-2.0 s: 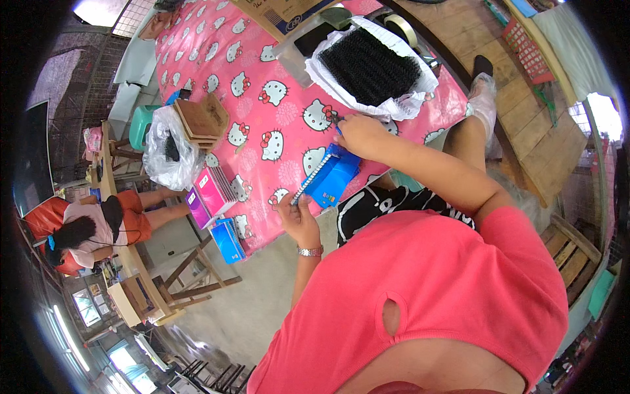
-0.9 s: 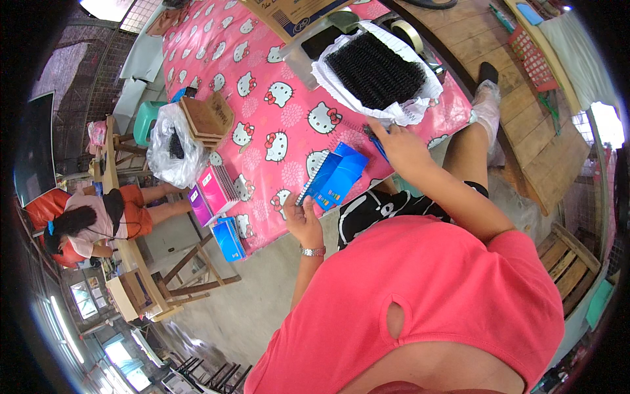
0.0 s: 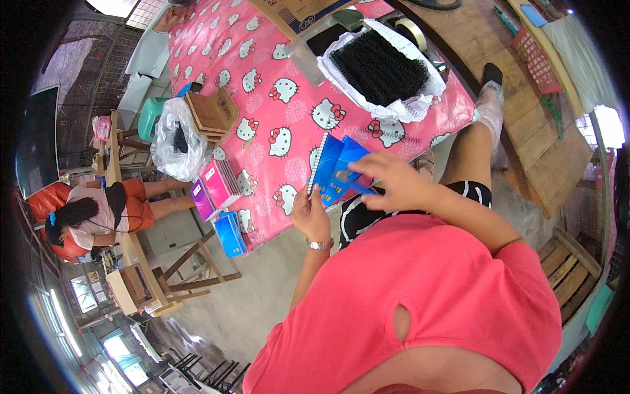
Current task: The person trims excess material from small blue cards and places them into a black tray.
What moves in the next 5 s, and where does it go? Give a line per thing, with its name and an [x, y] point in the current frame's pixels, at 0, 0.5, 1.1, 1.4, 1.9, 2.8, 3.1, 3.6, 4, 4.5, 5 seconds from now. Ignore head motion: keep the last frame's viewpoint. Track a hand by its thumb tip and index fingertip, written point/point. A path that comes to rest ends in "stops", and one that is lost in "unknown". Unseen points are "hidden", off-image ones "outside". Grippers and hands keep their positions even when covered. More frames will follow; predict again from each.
blue-handled cutting pliers: [356, 183] [335, 199] [368, 181] [371, 194] [352, 206] [360, 210] [353, 212] [375, 174] [405, 133] [420, 134] [439, 120]
small blue spiral notebook: [325, 164] [320, 164] [310, 198] [326, 180] [323, 180] [325, 182] [290, 196] [233, 240] [234, 232] [232, 239] [256, 225]
stack of blue spiral notebooks: [230, 233] [230, 233] [230, 233] [230, 233] [230, 233] [230, 233] [230, 233] [230, 233] [230, 233] [234, 237] [260, 225]
left hand: [314, 189]/[311, 183] [309, 194]/[306, 184] [300, 191]/[305, 183] [322, 170]/[314, 160] [326, 204]/[335, 209] [329, 205]/[338, 212] [307, 215]/[316, 223] [246, 247]/[263, 246] [171, 173]/[175, 169] [224, 235]/[220, 231] [249, 224]/[239, 220]
right hand: [367, 195]/[357, 159] [350, 215]/[332, 189] [374, 195]/[360, 186] [382, 200]/[373, 181] [366, 207]/[356, 194] [365, 217]/[365, 207] [358, 227]/[355, 211] [378, 189]/[374, 171] [415, 147]/[412, 125] [422, 141]/[418, 123] [443, 126]/[437, 108]

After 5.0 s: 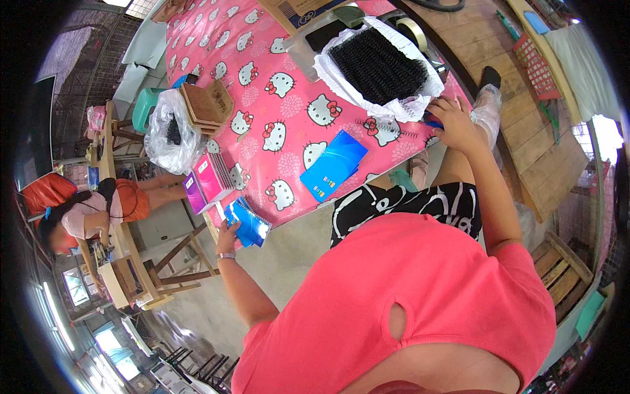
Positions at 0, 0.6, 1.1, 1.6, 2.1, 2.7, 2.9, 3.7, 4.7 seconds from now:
blue-handled cutting pliers: [433, 120] [431, 116] [431, 116] [431, 116] [431, 116] [431, 116] [430, 117] [359, 167] [399, 133]
small blue spiral notebook: [246, 223] [261, 215] stops
stack of blue spiral notebooks: [250, 223] [262, 216] stops
black spiral binding coil: [392, 130] [376, 130] [363, 165] [361, 169] [356, 175] [367, 170] [367, 164] [344, 161] [341, 159]
left hand: [239, 221]/[229, 217] [324, 152]/[319, 144] [325, 178]/[324, 168] [344, 175]/[338, 165] [346, 180]/[344, 170] [347, 180]/[343, 169] [346, 174]/[341, 165] [339, 164]/[336, 149] [333, 166]/[327, 157]
right hand: [437, 126]/[431, 108] [376, 135]/[373, 122] [365, 169]/[355, 159] [366, 172]/[357, 162] [359, 185]/[351, 165] [403, 142]/[403, 136] [436, 131]/[436, 107] [368, 179]/[370, 155] [357, 153]/[354, 136]

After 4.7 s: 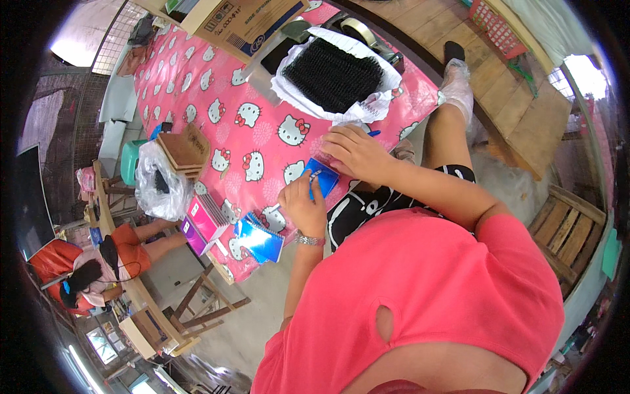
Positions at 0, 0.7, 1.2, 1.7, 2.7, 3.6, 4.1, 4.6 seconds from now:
blue-handled cutting pliers: [366, 135] [354, 148] [354, 148] [354, 148] [354, 148] [354, 148] [354, 148] [346, 155]
small blue spiral notebook: [319, 179] [314, 181] [314, 181] [310, 179] [308, 182] [300, 201] [304, 207] [305, 181]
black spiral binding coil: [321, 171] [320, 179] [317, 187] [312, 188] [305, 185] [291, 194] [290, 196] [290, 178]
left hand: [316, 180]/[308, 172] [319, 186]/[310, 181] [318, 194]/[312, 187] [316, 195]/[309, 185] [312, 193]/[302, 184] [297, 194]/[291, 187] [300, 194]/[291, 189] [286, 199]/[279, 196]
right hand: [335, 162]/[327, 147] [334, 178]/[329, 168] [332, 188]/[333, 181] [331, 204]/[328, 190] [326, 195]/[321, 186] [309, 195]/[306, 190] [306, 196]/[304, 190] [354, 166]/[345, 146]

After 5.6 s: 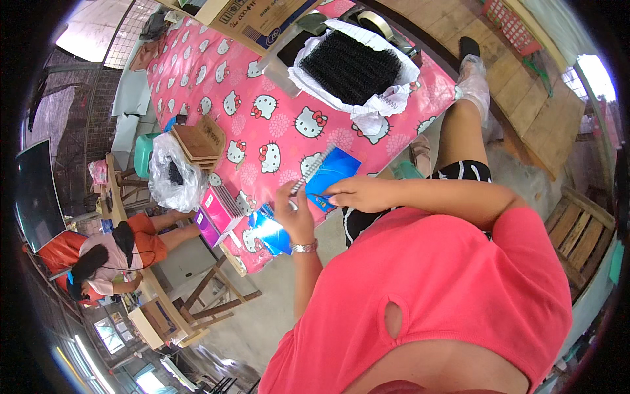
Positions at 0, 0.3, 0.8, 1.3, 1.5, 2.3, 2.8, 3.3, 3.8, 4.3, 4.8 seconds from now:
blue-handled cutting pliers: [325, 199] [366, 190] [354, 204] [360, 204] [363, 202] [374, 140] [369, 134] [380, 132] stops
small blue spiral notebook: [317, 173] [324, 186] [322, 185] [322, 185] [320, 187] [269, 247] [270, 230] stops
black spiral binding coil: [311, 170] [332, 183] [337, 181] [336, 181] [333, 183] [267, 235] [276, 219] hidden hidden hidden hidden
black spiral binding coil: hidden hidden hidden hidden hidden hidden hidden hidden [330, 55] [354, 171] [351, 176]
left hand: [293, 191]/[290, 182] [318, 171]/[315, 158] [336, 206]/[348, 215] [331, 203]/[340, 213] [332, 204]/[340, 215] [255, 255]/[248, 258] [178, 178]/[165, 183] [328, 162]/[321, 154] [317, 162]/[315, 157] [334, 185]/[331, 176] [340, 184]/[336, 175]
right hand: [333, 203]/[326, 199] [372, 200]/[363, 185] [366, 198]/[360, 191] [372, 204]/[362, 190] [372, 210]/[364, 195] [382, 150]/[378, 131] [373, 139]/[371, 129] [340, 85]/[345, 75] [336, 58]/[324, 48] [356, 174]/[349, 167] [353, 178]/[349, 171]

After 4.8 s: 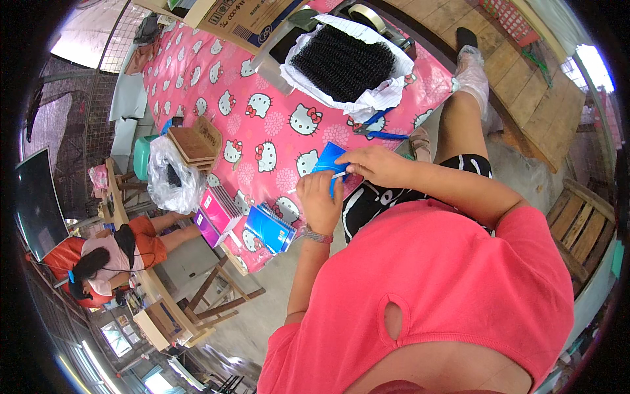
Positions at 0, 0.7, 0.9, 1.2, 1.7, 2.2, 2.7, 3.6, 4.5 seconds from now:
small blue spiral notebook: [330, 167] [328, 168] [329, 166] [329, 166] [327, 166] [328, 165] [328, 166] [325, 174] [323, 180]
black spiral binding coil: [348, 172] [346, 177] [347, 177] [345, 177] [336, 179] [332, 179] [326, 178] stops
left hand: [337, 181]/[332, 172] [346, 182]/[339, 173] [344, 184]/[340, 174] [344, 182]/[339, 174] [336, 189]/[328, 175] [338, 186]/[327, 173] [331, 186]/[322, 174] [326, 180]/[316, 177] [322, 184]/[316, 178]
right hand: [350, 175]/[346, 168] [360, 180]/[352, 169] [359, 180]/[350, 169] [358, 181]/[352, 171] [348, 191]/[347, 180] [348, 195]/[345, 182] [349, 188]/[346, 179] [336, 177]/[331, 170] [331, 171]/[326, 173]

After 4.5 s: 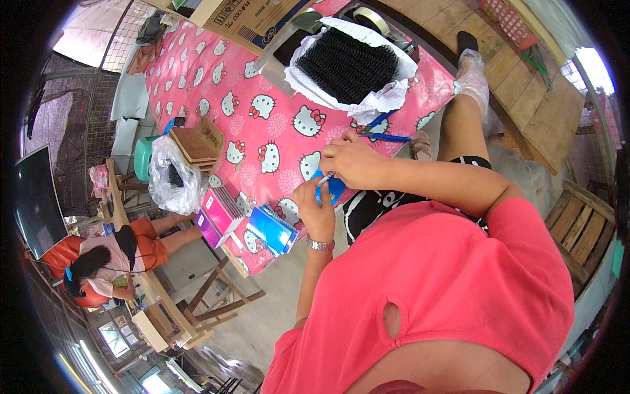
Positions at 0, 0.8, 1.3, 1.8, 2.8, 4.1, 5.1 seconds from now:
blue-handled cutting pliers: [378, 129] [378, 129] [378, 129] [378, 129] [378, 129] [326, 186] [354, 199]
small blue spiral notebook: [329, 180] [327, 180] [327, 172] [325, 183] [322, 191] [325, 165] [320, 182]
black spiral binding coil: [325, 179] [325, 183] [324, 185] [318, 187] [309, 189] [318, 161] [335, 181]
left hand: [325, 185]/[319, 180] [326, 186]/[320, 182] [329, 189]/[322, 182] [323, 189]/[317, 183] [319, 186]/[309, 180] [312, 189]/[309, 182] [314, 196]/[314, 202]
right hand: [335, 173]/[330, 175] [336, 186]/[336, 175] [347, 189]/[344, 184] [338, 184]/[337, 181] [328, 189]/[327, 185] [337, 199]/[338, 182] [367, 195]/[357, 188]

